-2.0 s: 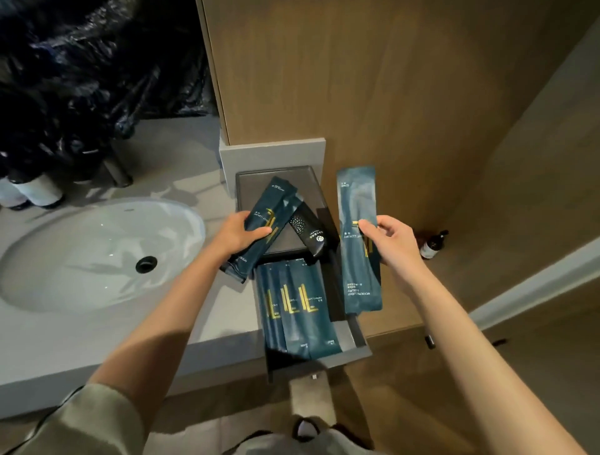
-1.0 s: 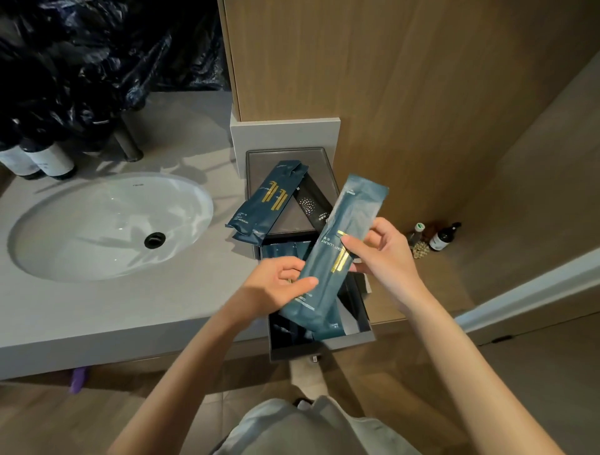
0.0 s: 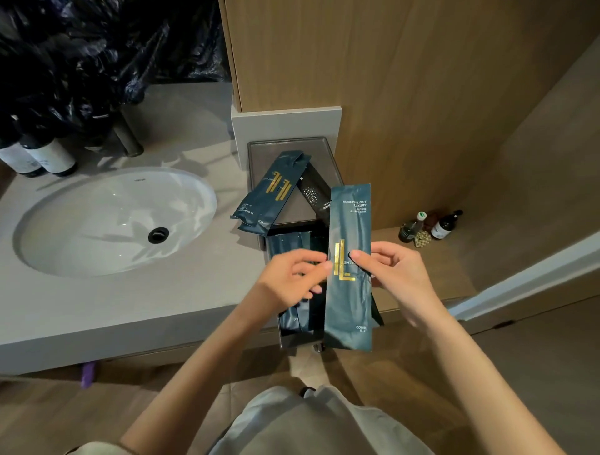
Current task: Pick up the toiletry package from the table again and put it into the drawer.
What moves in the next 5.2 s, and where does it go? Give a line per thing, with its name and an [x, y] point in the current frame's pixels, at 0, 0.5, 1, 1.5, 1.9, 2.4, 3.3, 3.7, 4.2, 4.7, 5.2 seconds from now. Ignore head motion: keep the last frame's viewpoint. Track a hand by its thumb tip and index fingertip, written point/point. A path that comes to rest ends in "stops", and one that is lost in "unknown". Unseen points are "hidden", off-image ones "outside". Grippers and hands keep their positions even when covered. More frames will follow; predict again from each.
long teal toiletry packet: [349, 267] [309, 305] [342, 276] [338, 277] [333, 275] [333, 272] [320, 267] stops
long teal toiletry packet: [269, 188] [269, 188] [269, 188] [269, 188] [269, 188] [269, 188] [269, 188] [266, 188] [258, 176] [259, 219] [306, 191]
long teal toiletry packet: [280, 195] [280, 195] [280, 195] [280, 195] [280, 195] [280, 195] [280, 195] [277, 201] [270, 195] [263, 242] [274, 235]
left hand: [330, 266]/[328, 259] [306, 301]/[289, 311] [335, 271]/[329, 269] [329, 300]/[323, 257] [321, 303]/[323, 257] [321, 302]/[312, 249] [258, 198]/[244, 188] [264, 215]/[250, 201] [247, 224]/[237, 193] [246, 236]/[250, 201] [243, 249]/[249, 209]
right hand: [351, 254]/[351, 254] [367, 274]/[368, 262] [358, 276]/[359, 263] [340, 286]/[342, 253] [325, 297]/[330, 257] [327, 295]/[330, 260] [295, 217]/[289, 193] [275, 202]/[276, 188] [292, 180]/[311, 150] [281, 232]/[291, 212] [300, 200]/[310, 198]

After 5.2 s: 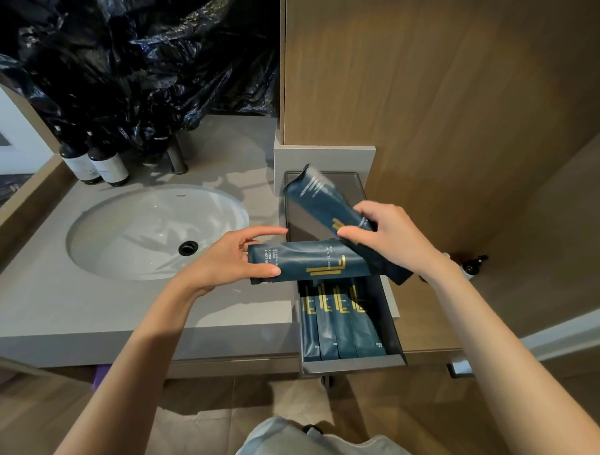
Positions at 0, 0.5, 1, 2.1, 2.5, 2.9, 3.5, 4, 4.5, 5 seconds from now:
long teal toiletry packet: [345, 223] [394, 289] [343, 316] [315, 309] [315, 308] [321, 321] stops
long teal toiletry packet: [309, 261] [282, 240] [276, 243] [278, 247] [284, 250] [299, 280] [367, 327] [346, 308] [337, 307] [338, 308]
left hand: [280, 270]/[288, 234] [249, 268]/[244, 248] [249, 271]/[242, 253] [253, 276]/[247, 259] [259, 276]/[252, 259] [269, 279]/[268, 253] [303, 275]/[303, 257] [324, 312]/[317, 271] [326, 316]/[320, 271] [320, 316]/[325, 266]
right hand: [338, 231]/[346, 229] [377, 274]/[371, 271] [327, 300]/[340, 289] [319, 309]/[318, 275] [318, 314]/[319, 277] [332, 268]/[327, 242] [360, 303]/[373, 325] [354, 287]/[354, 281] [348, 288]/[346, 284] [331, 335]/[328, 275]

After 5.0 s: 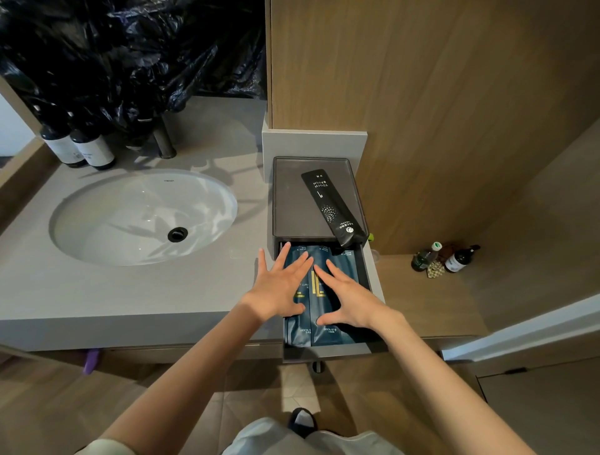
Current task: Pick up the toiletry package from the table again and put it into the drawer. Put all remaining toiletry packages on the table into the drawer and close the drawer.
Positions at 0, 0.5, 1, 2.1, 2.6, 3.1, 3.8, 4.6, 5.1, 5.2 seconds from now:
left hand: [304, 303]/[311, 253] [307, 305]/[307, 257] [298, 295]/[301, 257] outside outside outside outside outside outside outside
right hand: [315, 321]/[314, 263] [319, 333]/[315, 266] [318, 310]/[314, 268] outside outside outside outside outside outside outside

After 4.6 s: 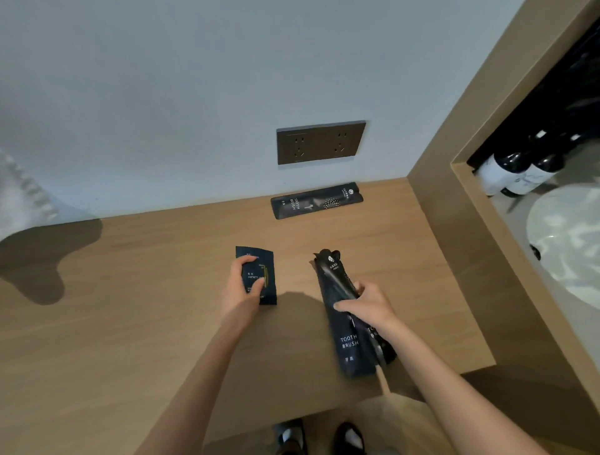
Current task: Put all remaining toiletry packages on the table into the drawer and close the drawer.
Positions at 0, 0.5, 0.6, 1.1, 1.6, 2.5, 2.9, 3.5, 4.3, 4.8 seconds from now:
small square teal sachet: [256, 275] [411, 337] [495, 390] outside outside outside outside outside outside outside
black toothbrush packet: [345, 324] [478, 338] [549, 371] outside outside outside outside outside outside outside
black toothbrush packet: [354, 305] [548, 371] outside outside outside outside outside outside outside outside
left hand: [260, 279]/[255, 260] [414, 338]/[428, 327] [508, 390]/[518, 383] outside outside outside outside outside outside outside
right hand: [336, 307]/[348, 298] [494, 342]/[500, 319] [582, 385]/outside outside outside outside outside outside outside outside

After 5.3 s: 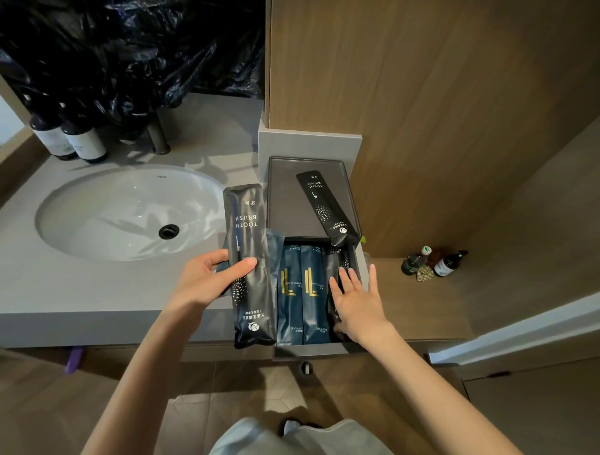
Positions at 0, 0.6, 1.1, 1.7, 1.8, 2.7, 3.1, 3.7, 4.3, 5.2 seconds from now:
small square teal sachet: [274, 255] [285, 264] [312, 264] [322, 275] [323, 283] [330, 275] [321, 287] [311, 246] [327, 306] [333, 320]
black toothbrush packet: [250, 266] [263, 270] [263, 267] [269, 279] [273, 284] [250, 283] [282, 270] [264, 276] [244, 273] [248, 281]
black toothbrush packet: [339, 286] [341, 269] stops
left hand: [257, 258]/[256, 256] [266, 264]/[274, 260] [270, 262]/[281, 256] [292, 273]/[284, 260] [297, 281]/[288, 268] [278, 270]/[269, 261] [307, 273]/[298, 255] [283, 252]/[280, 249] [263, 251]/[255, 246] [267, 259]/[258, 251]
right hand: [336, 318]/[332, 271] [317, 277]/[312, 267] [327, 268]/[325, 273] [339, 275]/[335, 267] [336, 278]/[331, 271] [348, 273]/[340, 257] [328, 260]/[310, 256] [323, 260]/[322, 253] [332, 297]/[332, 264] [326, 335]/[314, 278]

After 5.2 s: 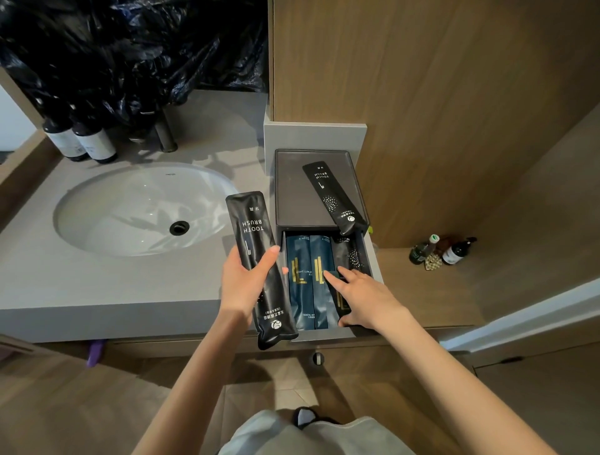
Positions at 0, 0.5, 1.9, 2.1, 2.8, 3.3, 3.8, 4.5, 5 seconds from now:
black toothbrush packet: [335, 197] [335, 197] [335, 197] [335, 197] [335, 197] [335, 197] [335, 197] [325, 187] [319, 186]
black toothbrush packet: [262, 269] [287, 269] [317, 266] [325, 285] [316, 287] [303, 281] stops
left hand: [279, 247]/[270, 240] [275, 239]/[296, 240] [311, 267]/[313, 264] [317, 288]/[316, 282] [290, 294]/[282, 268] [290, 297]/[285, 270] [292, 296]/[285, 268] [292, 289]/[285, 260] [286, 270]/[278, 241]
right hand: [338, 321]/[324, 266] [323, 269]/[317, 264] [363, 246]/[387, 205] [344, 267]/[353, 239] [324, 268]/[324, 250] [309, 259]/[312, 242] [304, 308]/[297, 255] [330, 213]/[338, 188] [338, 222]/[341, 190]

